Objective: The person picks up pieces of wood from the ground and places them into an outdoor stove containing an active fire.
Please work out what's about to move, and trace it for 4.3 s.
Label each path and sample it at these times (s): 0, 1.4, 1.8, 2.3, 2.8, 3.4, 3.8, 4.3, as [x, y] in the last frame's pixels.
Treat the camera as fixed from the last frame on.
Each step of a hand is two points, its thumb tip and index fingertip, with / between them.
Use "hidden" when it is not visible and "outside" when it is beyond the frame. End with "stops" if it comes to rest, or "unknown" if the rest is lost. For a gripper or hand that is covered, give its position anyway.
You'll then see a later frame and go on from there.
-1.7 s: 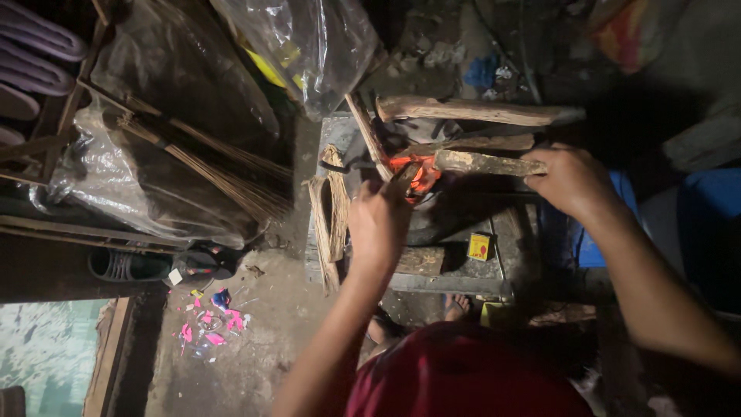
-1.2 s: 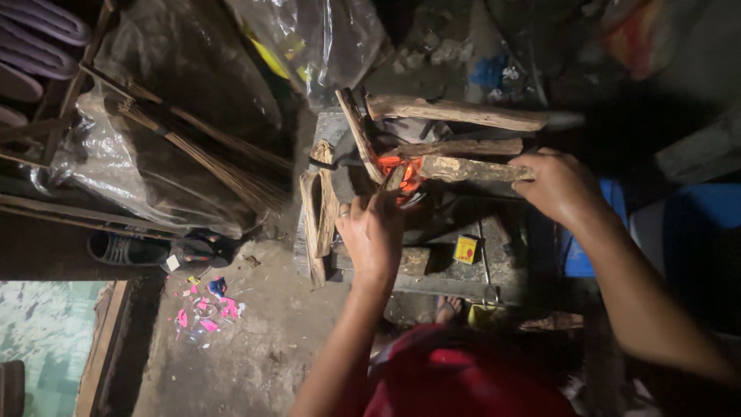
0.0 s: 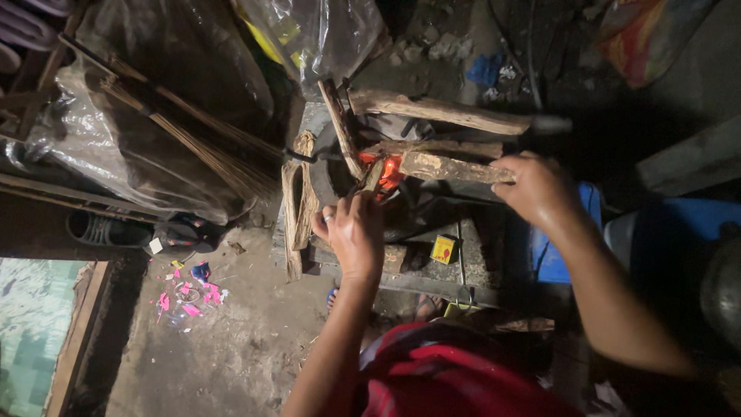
bark-covered wood piece with a wide end: [456, 169] [451, 159] [449, 157] [441, 154] [439, 158] [436, 156] [435, 157] [421, 148]
left hand: [372, 202]/[373, 201] [375, 215]/[359, 194] [374, 216]/[368, 193] [376, 218]/[350, 191] [368, 223]/[344, 196] [368, 227]/[346, 199] [368, 225]/[346, 197] [368, 224]/[352, 203]
right hand: [494, 191]/[495, 165] [487, 177]/[488, 151] [484, 177]/[485, 152] [479, 174]/[480, 150] [474, 176]/[475, 153] [471, 173]/[472, 151] [472, 176]/[473, 151] [455, 174]/[458, 154]

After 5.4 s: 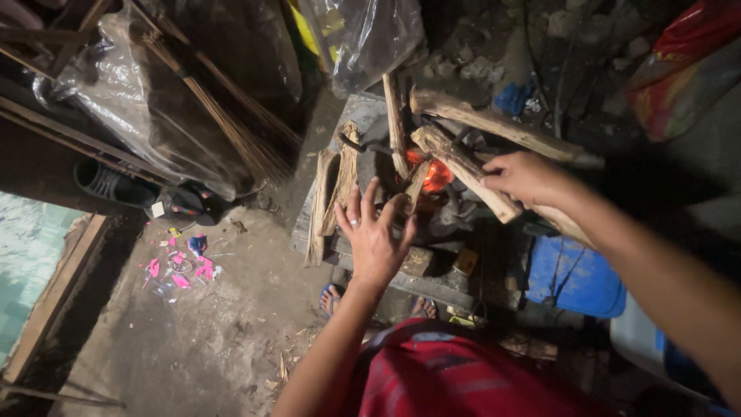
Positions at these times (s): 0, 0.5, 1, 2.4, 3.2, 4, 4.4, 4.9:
bark-covered wood piece with a wide end: [463, 171] [464, 172] [466, 164] [342, 167] [234, 294] [267, 385] [273, 390] [278, 391]
thick pale split wood piece: [560, 221] [555, 226] [577, 235] [388, 161] [259, 281] [285, 384] [292, 387] [294, 390]
left hand: [413, 220]/[401, 198] [413, 220]/[401, 196] [418, 212]/[399, 183] [382, 154]/[382, 145] [248, 275]/[242, 270] [278, 370]/[273, 365] [284, 374]/[282, 371] [283, 375]/[280, 371]
right hand: [485, 186]/[485, 173] [482, 184]/[484, 168] [492, 175]/[483, 157] [402, 153]/[395, 125] [311, 274]/[307, 261] [386, 266]/[390, 263] [382, 242]/[388, 238] [378, 228]/[385, 230]

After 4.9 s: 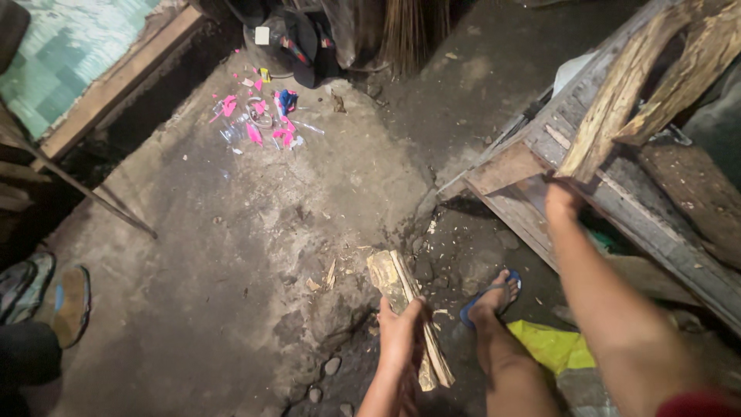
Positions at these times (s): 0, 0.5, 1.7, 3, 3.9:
bark-covered wood piece with a wide end: [401, 313] [416, 301] outside outside outside
thick pale split wood piece: [423, 321] [440, 307] outside outside outside
small white plastic scrap: hidden [506, 222] hidden hidden outside
left hand: [418, 298]/[402, 290] [430, 290]/[437, 290] outside outside outside
right hand: [556, 172]/[556, 179] [509, 234]/[526, 218] outside outside outside

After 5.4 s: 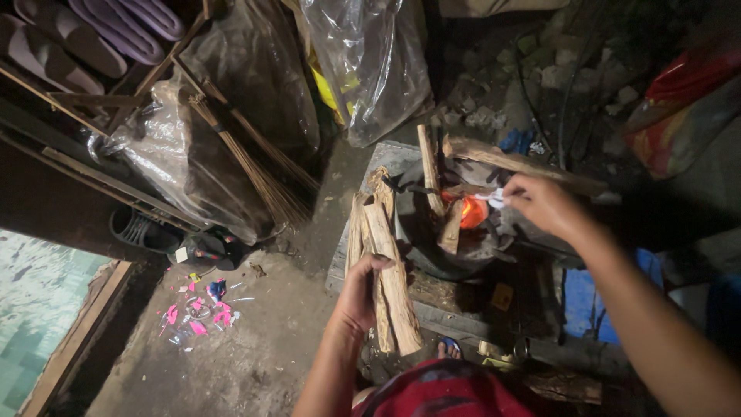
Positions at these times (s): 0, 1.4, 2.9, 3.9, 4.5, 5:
bark-covered wood piece with a wide end: [373, 278] [371, 294] [373, 251] [356, 278] [352, 280] [361, 258]
thick pale split wood piece: [393, 278] [387, 291] [516, 188] [519, 219] [517, 217] [485, 202]
left hand: [384, 262]/[401, 258] [380, 276]/[395, 272] [377, 230]/[384, 225] [355, 255]/[368, 250] [357, 256]/[369, 255] [354, 254]/[361, 241]
right hand: [507, 199]/[507, 193] [488, 210]/[485, 208] [536, 227]/[544, 188] [549, 241]/[536, 212] [551, 241]/[539, 214] [497, 235]/[475, 215]

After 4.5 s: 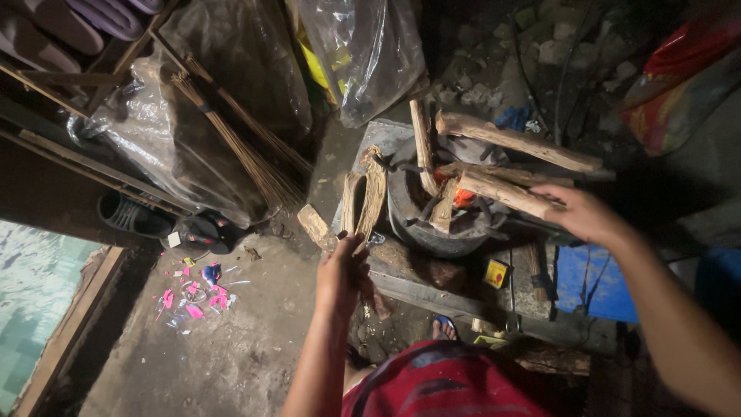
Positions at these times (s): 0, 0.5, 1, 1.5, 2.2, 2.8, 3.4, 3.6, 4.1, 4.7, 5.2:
bark-covered wood piece with a wide end: [344, 261] [352, 238] [410, 183] [444, 168] [439, 184] [430, 184] stops
thick pale split wood piece: [511, 195] [478, 179] [554, 178] [593, 219] [567, 209] [559, 216] [560, 217] [561, 216] [551, 222] [546, 224] [539, 225]
left hand: [348, 236]/[361, 235] [345, 234]/[352, 221] [398, 199]/[391, 180] [447, 179]/[432, 175] [404, 212]/[399, 201] [389, 202]/[395, 201] [389, 204]/[393, 206] [392, 206]/[393, 207] [393, 205]/[390, 199] [386, 193]/[379, 187] [400, 207]/[390, 204]
right hand: [544, 218]/[533, 191] [489, 212]/[468, 193] [558, 214]/[540, 195] [591, 254]/[575, 228] [566, 240]/[551, 218] [561, 242]/[545, 223] [561, 243]/[543, 231] [566, 243]/[548, 228] [557, 247]/[538, 235] [552, 248]/[532, 238] [547, 250]/[528, 237]

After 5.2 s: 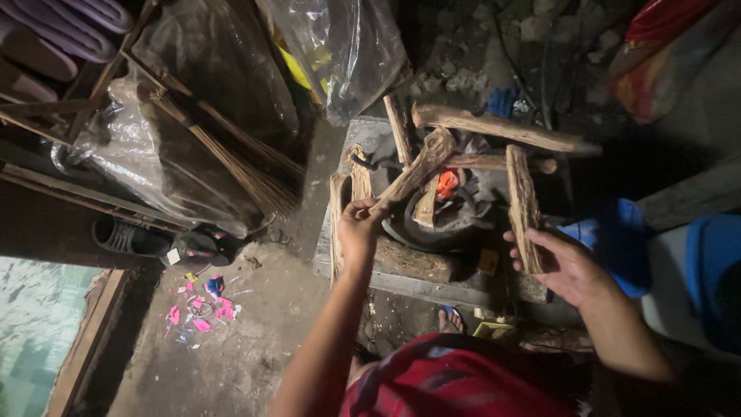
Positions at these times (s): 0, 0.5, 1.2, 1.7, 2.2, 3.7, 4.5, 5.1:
thick pale split wood piece: [523, 210] [531, 211] [543, 176] [503, 178] [499, 180] [496, 176] [497, 172] [503, 174]
left hand: [384, 205]/[375, 202] [387, 202]/[379, 196] [400, 196]/[386, 187] [412, 224]/[418, 202] [415, 223]/[423, 209] [417, 231]/[415, 209] [409, 235]/[409, 213] [426, 227]/[421, 201]
right hand: [533, 233]/[514, 222] [538, 234]/[520, 224] [554, 210]/[562, 182] [539, 197]/[529, 171] [537, 199]/[524, 174] [521, 196]/[516, 170] [521, 189]/[518, 162] [527, 189]/[528, 165]

